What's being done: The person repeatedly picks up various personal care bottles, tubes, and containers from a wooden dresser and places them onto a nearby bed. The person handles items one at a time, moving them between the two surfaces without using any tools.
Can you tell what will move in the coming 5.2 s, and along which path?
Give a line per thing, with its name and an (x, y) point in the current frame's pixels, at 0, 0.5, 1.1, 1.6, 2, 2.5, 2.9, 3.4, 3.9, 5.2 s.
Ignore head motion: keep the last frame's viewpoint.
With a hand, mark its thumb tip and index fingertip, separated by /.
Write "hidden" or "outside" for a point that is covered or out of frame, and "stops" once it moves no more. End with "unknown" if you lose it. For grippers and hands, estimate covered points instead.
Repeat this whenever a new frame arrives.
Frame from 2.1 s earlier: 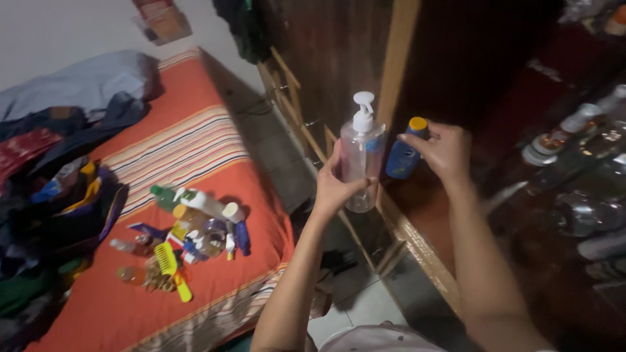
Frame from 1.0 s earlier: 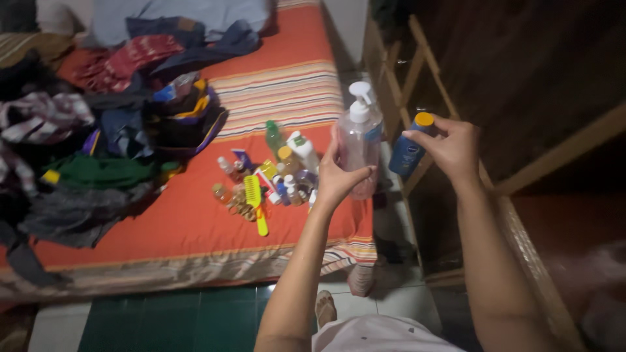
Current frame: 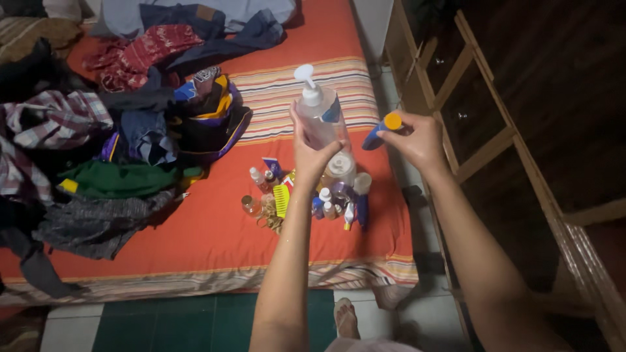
clear pump bottle: (322, 122) (280, 82) (270, 94) (283, 108) (288, 111) (292, 112) (292, 112) (292, 112) (292, 112) hidden
blue bottle with yellow cap: (381, 132) (375, 105) (337, 105) (327, 119) (327, 125) (327, 132) (327, 132) (327, 132) hidden hidden
left hand: (341, 145)/(293, 102) (307, 101)/(253, 76) (288, 110)/(251, 92) (299, 124)/(267, 108) (302, 123)/(272, 107) (296, 122)/(272, 106) (303, 112)/(287, 98) (373, 100)/(378, 95) (487, 138)/(495, 132) outside
right hand: (380, 132)/(383, 121) (375, 112)/(379, 102) (338, 111)/(340, 103) (327, 128)/(328, 122) (326, 132)/(329, 125) (335, 129)/(339, 125) (368, 122)/(368, 120) (436, 132)/(435, 125) (530, 153)/(531, 144) outside

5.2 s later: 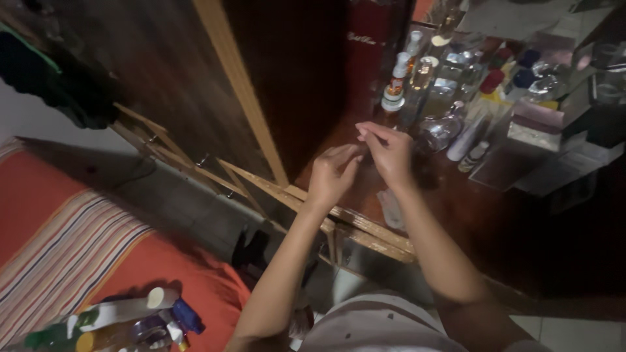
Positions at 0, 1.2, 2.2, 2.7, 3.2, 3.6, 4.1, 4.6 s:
tall amber perfume bottle: (419, 90) (419, 90) (420, 90) (416, 112) (403, 118) (399, 126) (379, 129) (303, 137)
small white-capped spray bottle: (473, 156) (473, 156) hidden hidden (459, 152) (457, 152) (411, 149) (344, 149)
left hand: (357, 159)/(358, 148) (438, 113)/(420, 89) (438, 89)/(427, 71) (434, 113)/(428, 97) (419, 137)/(413, 121) (409, 151)/(407, 139) (395, 156)/(390, 141) (325, 166)/(315, 153)
right hand: (366, 132)/(362, 123) (462, 114)/(459, 108) (487, 134)/(488, 124) (476, 149)/(475, 138) (472, 151)/(474, 135) (470, 151)/(475, 125) (420, 143)/(430, 114) (339, 150)/(340, 119)

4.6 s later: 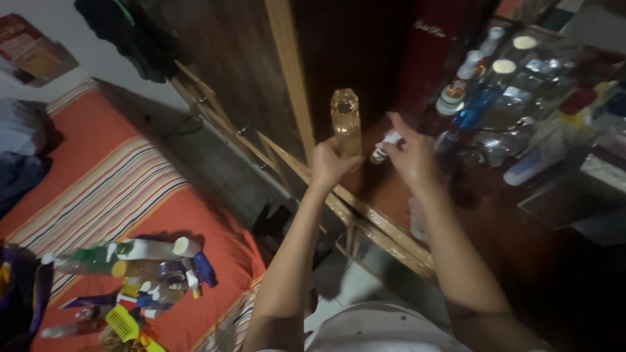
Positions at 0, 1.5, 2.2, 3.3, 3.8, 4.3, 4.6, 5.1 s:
tall amber perfume bottle: (346, 125) (115, 243) (34, 301) (57, 343) (73, 335) (66, 327) (64, 333) outside
small white-capped spray bottle: (385, 147) (96, 264) outside outside (18, 310) (37, 302) (10, 311) outside
left hand: (362, 158)/(354, 143) (157, 253)/(140, 249) (78, 297)/(69, 297) (83, 334)/(77, 335) (97, 327)/(90, 328) (87, 325)/(72, 323) (83, 327)/(77, 323) (13, 347)/outside
right hand: (380, 145)/(389, 113) (172, 224)/(154, 202) (92, 266)/(69, 252) (68, 281)/(55, 278) (99, 275)/(95, 271) (114, 274)/(113, 269) (99, 278)/(100, 268) (83, 281)/(86, 275)

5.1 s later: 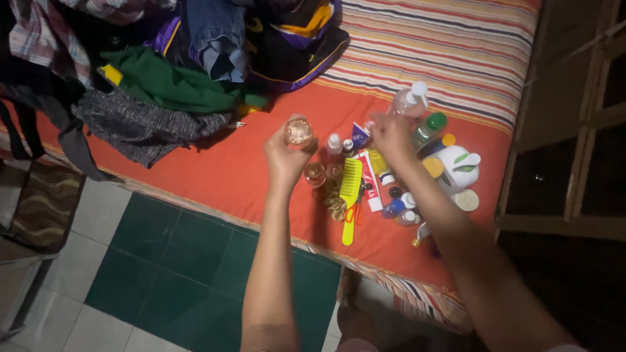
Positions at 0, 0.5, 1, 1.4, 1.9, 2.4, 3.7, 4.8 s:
tall amber perfume bottle: (299, 135) (320, 163) (331, 167) (331, 161) (337, 170) (326, 168) (326, 163) (338, 166)
left hand: (314, 140)/(306, 122) (341, 166)/(334, 152) (347, 171)/(337, 158) (347, 167)/(333, 149) (343, 183)/(323, 150) (323, 178)/(311, 167) (327, 186)/(296, 146) (396, 207)/(386, 191)
right hand: (369, 126)/(371, 118) (334, 188)/(328, 171) (347, 188)/(345, 173) (346, 188)/(342, 176) (333, 174)/(332, 162) (325, 184)/(329, 168) (325, 185)/(330, 163) (424, 203)/(419, 193)

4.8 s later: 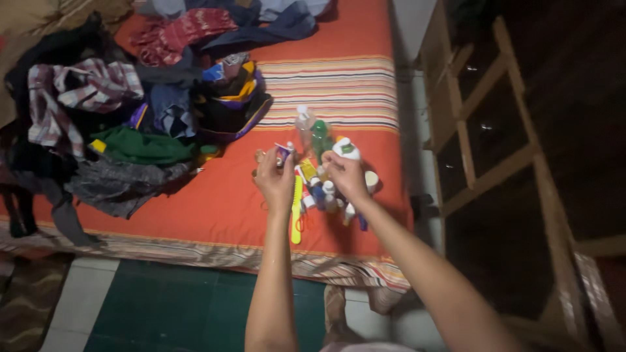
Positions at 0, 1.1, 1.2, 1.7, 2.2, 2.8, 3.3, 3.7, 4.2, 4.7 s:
left hand: (290, 157)/(284, 151) outside outside outside outside outside outside outside outside outside
right hand: (325, 165)/(323, 161) (614, 207)/(613, 190) outside outside outside outside outside outside outside outside

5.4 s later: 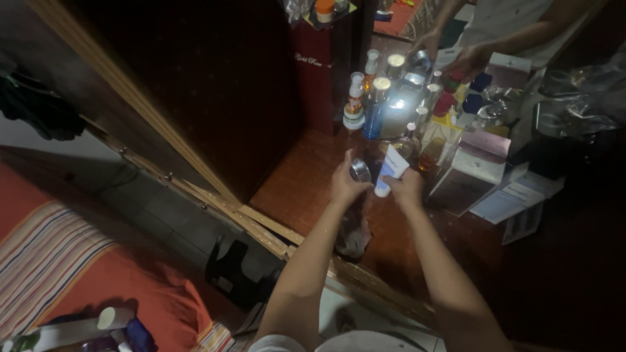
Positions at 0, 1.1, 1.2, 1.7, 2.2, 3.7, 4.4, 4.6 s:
clear jar with silver lid: (360, 171) (223, 194) (209, 203) (130, 247) (40, 309) (56, 278) (95, 274) (105, 270)
white and blue tube: (390, 170) (261, 170) (246, 176) (179, 204) (89, 259) (87, 265) (81, 282) (81, 284)
left hand: (371, 186)/(348, 148) (249, 203)/(193, 161) (238, 210)/(170, 170) (168, 251)/(83, 221) (81, 305)/outside (69, 280)/(60, 274) (103, 266)/(100, 268) (111, 280)/(107, 267)
right hand: (383, 178)/(387, 169) (267, 178)/(272, 164) (254, 183)/(256, 170) (197, 209)/(200, 195) (119, 259)/(111, 248) (104, 267)/(102, 258) (99, 286)/(87, 277) (101, 287)/(92, 272)

